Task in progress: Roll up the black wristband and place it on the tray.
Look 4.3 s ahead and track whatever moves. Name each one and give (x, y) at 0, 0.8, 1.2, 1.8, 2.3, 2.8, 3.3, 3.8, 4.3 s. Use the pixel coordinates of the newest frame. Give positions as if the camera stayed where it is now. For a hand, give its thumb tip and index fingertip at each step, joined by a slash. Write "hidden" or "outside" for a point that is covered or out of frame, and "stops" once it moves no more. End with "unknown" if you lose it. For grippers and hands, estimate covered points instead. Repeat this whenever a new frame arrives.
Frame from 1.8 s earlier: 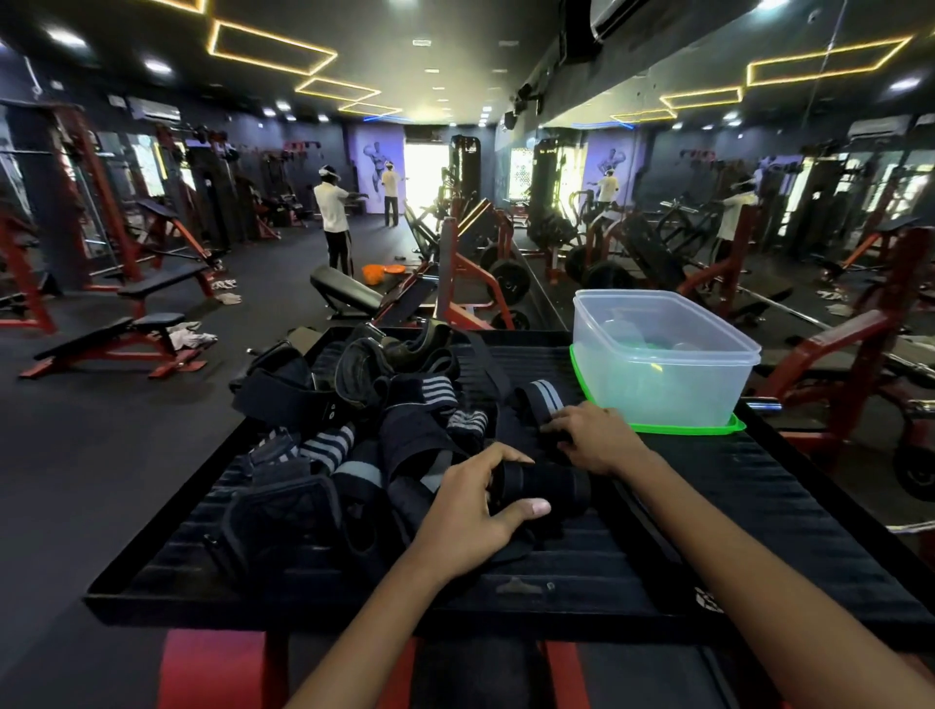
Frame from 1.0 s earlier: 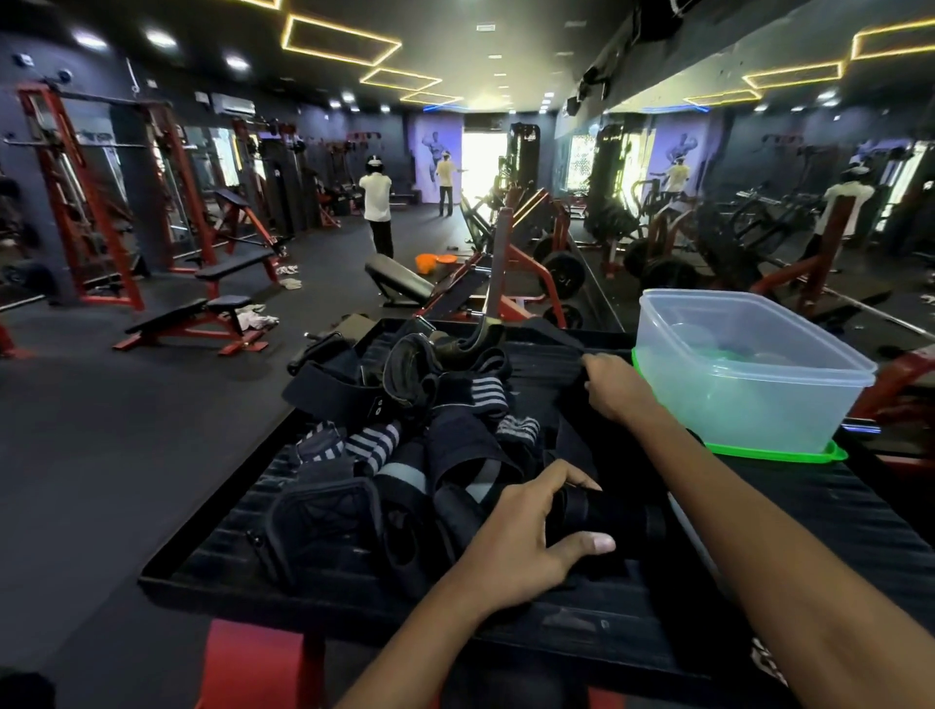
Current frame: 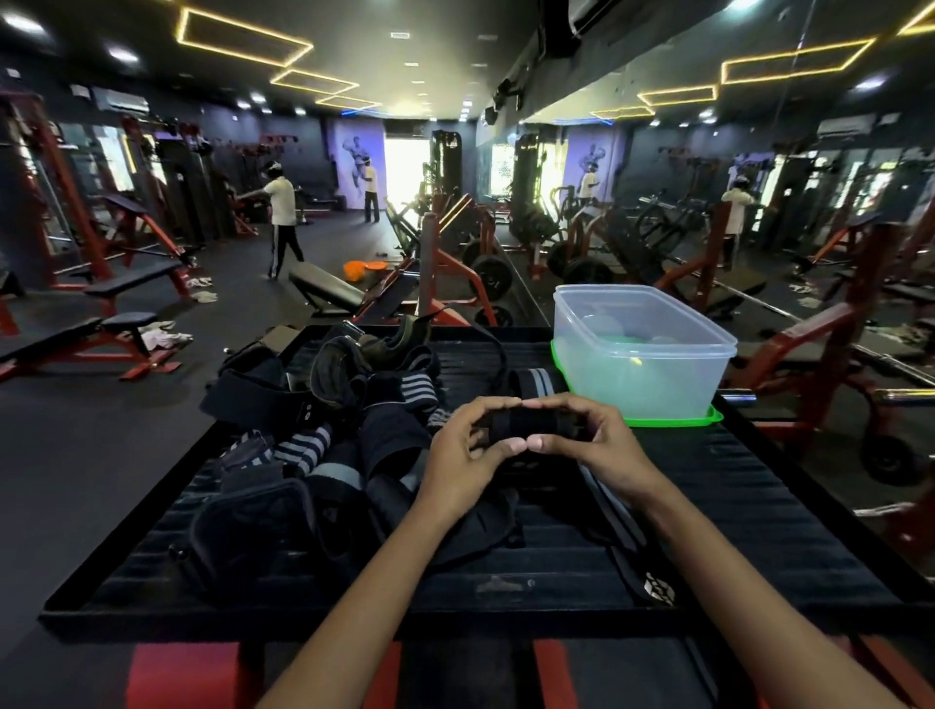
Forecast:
left hand: (523, 439)/(522, 404) (521, 438)/(510, 411) (530, 458)/(512, 396) (527, 436)/(514, 409) (519, 432)/(513, 414) (521, 429)/(507, 411) (515, 431)/(510, 407) (524, 438)/(514, 408) (525, 444)/(508, 406)

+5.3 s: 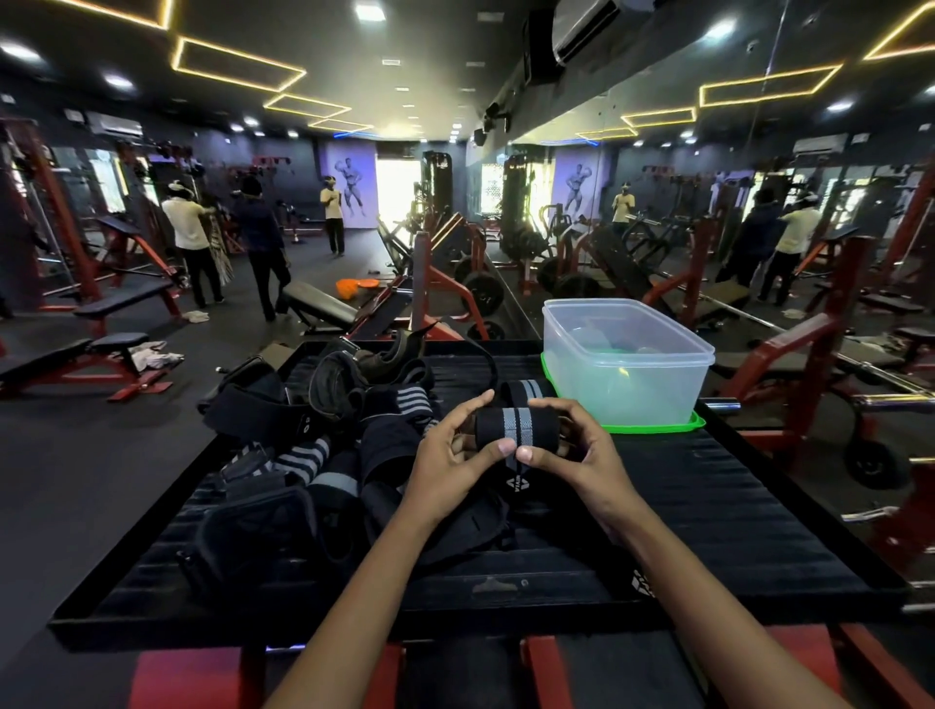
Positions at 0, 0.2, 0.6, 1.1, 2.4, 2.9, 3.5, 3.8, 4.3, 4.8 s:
black wristband with grey stripes and white logo: (517, 434) (517, 435) (517, 437) (516, 435) (509, 431) (509, 436) (512, 430) (515, 448) (544, 446) (719, 416)
left hand: (510, 448)/(495, 394) (512, 456)/(502, 401) (506, 449)/(494, 399) (510, 429)/(503, 416) (504, 428)/(500, 430) (479, 410)/(490, 447) (477, 416)/(519, 447) (514, 431)/(526, 450) (528, 462)/(524, 438) (522, 462)/(524, 441)
right hand: (522, 457)/(529, 410) (524, 448)/(531, 413) (521, 463)/(531, 401) (521, 463)/(528, 414) (521, 452)/(523, 424) (523, 447)/(526, 416) (527, 435)/(531, 400) (520, 433)/(517, 430) (548, 443)/(551, 420) (696, 421)/(726, 412)

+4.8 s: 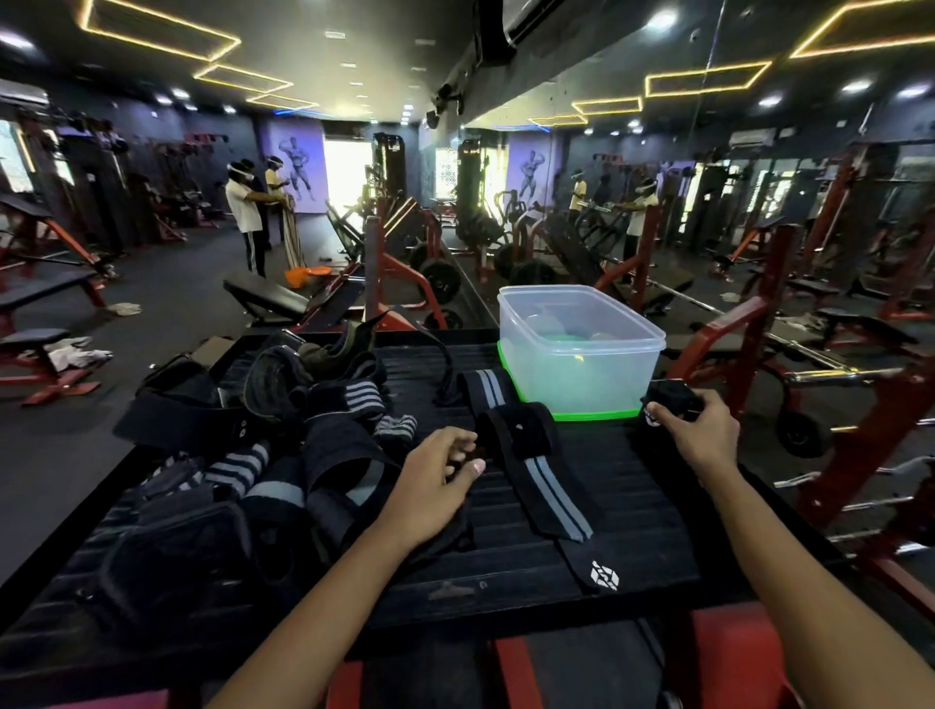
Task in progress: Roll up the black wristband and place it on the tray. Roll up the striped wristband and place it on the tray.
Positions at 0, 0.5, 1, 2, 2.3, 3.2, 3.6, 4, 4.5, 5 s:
black wristband with grey stripes and white logo: (532, 456) (532, 456) (532, 456) (512, 458) (514, 448) (449, 354) (483, 417) (493, 426) (501, 442) (505, 446)
left hand: (479, 458)/(480, 436) (482, 466)/(486, 447) (477, 461)/(480, 440) (481, 459)/(475, 438) (486, 437)/(481, 443) (445, 407)/(415, 346) (455, 455)/(455, 446) (443, 422)/(461, 399) (497, 496)/(501, 481) (478, 490)/(502, 486)
right hand: (649, 406)/(677, 397) (652, 413)/(680, 395) (646, 412)/(693, 384) (509, 442)/(519, 427) (501, 433)/(494, 399) (494, 352)/(476, 334) (501, 374)/(484, 394) (505, 481)/(491, 451) (517, 508)/(520, 491) (523, 519)/(521, 504)

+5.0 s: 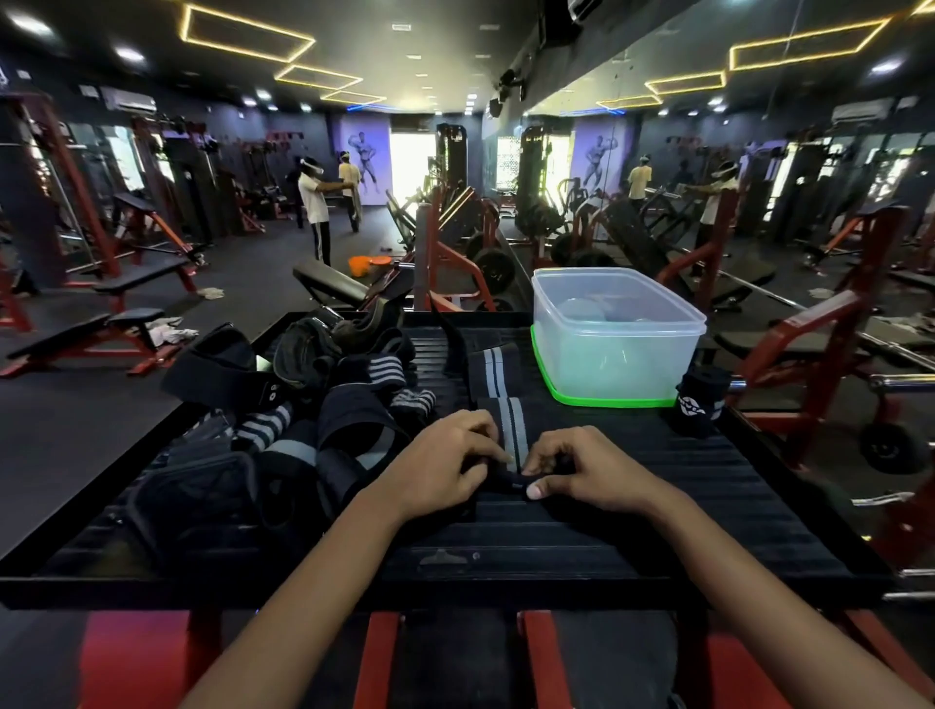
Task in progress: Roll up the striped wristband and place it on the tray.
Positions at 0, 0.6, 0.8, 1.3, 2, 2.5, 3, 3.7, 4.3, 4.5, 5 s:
black wristband with grey stripes and white logo: (507, 420) (510, 415) (512, 416) (512, 417) (512, 412) (512, 398) (512, 394) (439, 344) (444, 312) (500, 375) (504, 415)
left hand: (481, 464)/(508, 463) (508, 467)/(514, 456) (510, 463)/(510, 466) (514, 484)/(511, 475) (504, 426)/(501, 419) (505, 413)/(504, 394) (496, 402)/(485, 389) (421, 346)/(427, 318) (388, 260)/(391, 234) (390, 268)/(388, 247) (448, 357)/(462, 345)
right hand: (527, 498)/(526, 482) (523, 491)/(521, 476) (521, 485)/(519, 472) (517, 492)/(523, 476) (518, 438)/(525, 418) (514, 416)/(517, 400) (508, 413)/(526, 409) (460, 383)/(469, 340) (471, 363)/(456, 330) (475, 340)/(453, 327) (516, 442)/(513, 439)

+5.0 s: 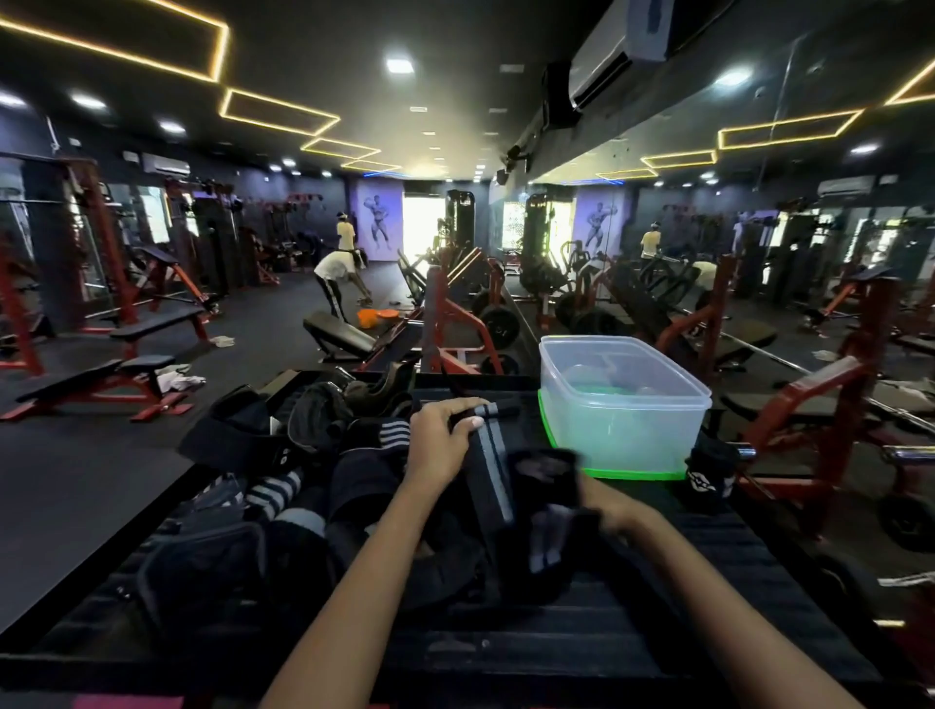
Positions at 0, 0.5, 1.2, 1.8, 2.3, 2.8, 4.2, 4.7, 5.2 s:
left hand: (459, 427)/(473, 415) (502, 420)/(510, 403) (502, 416)/(504, 409) (505, 420)/(502, 415) (506, 423)/(504, 418) (507, 423)/(508, 418) (491, 421)/(484, 408) (492, 416)/(484, 407) (499, 429)/(491, 418)
right hand: (525, 517)/(522, 512) (520, 410)/(517, 406) (522, 417)/(522, 412) (523, 413)/(527, 415) (526, 421)/(528, 416) (525, 422)/(527, 417) (518, 421)/(521, 421) (522, 419)/(521, 416) (515, 421)/(515, 423)

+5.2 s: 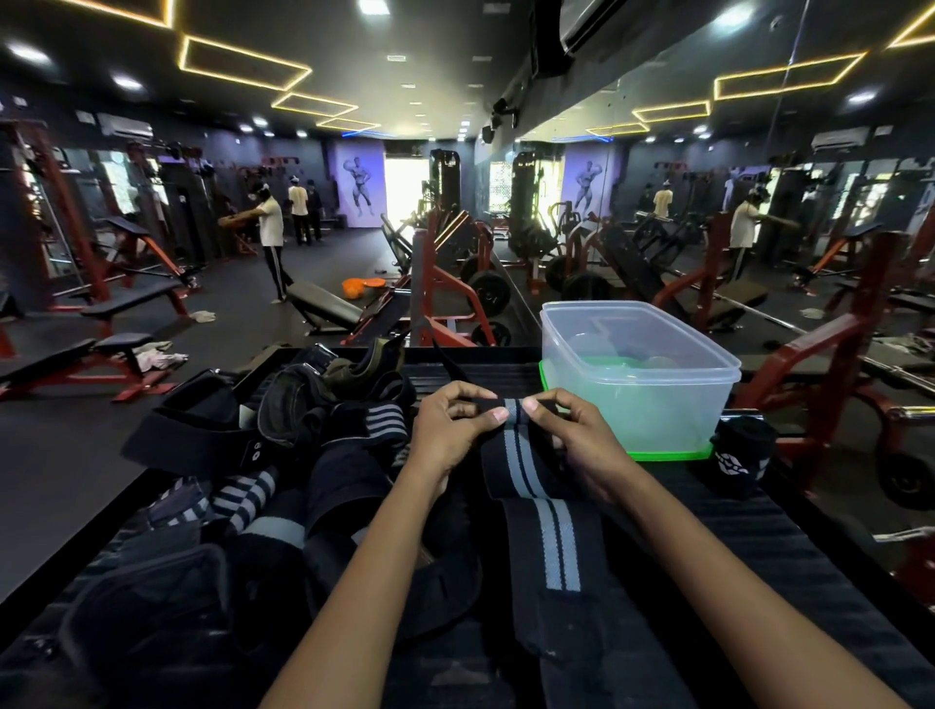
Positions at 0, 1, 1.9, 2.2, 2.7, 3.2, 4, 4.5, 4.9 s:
black wristband with grey stripes and white logo: (526, 468) (517, 458) (526, 452) (541, 449) (543, 449) (539, 452) (534, 451) stops
left hand: (504, 414)/(496, 402) (492, 413)/(480, 388) (499, 410)/(494, 379) (509, 396)/(507, 393) (505, 398)/(501, 405) (506, 396)/(506, 396) (507, 392)/(509, 413) (509, 398)/(510, 403) (512, 403)/(511, 406)
right hand: (523, 405)/(523, 407) (525, 413)/(524, 391) (538, 396)/(537, 392) (543, 398)/(547, 384) (538, 397)/(538, 391) (535, 409)/(536, 389) (529, 421)/(529, 394) (530, 418)/(532, 394) (531, 405)/(531, 397)

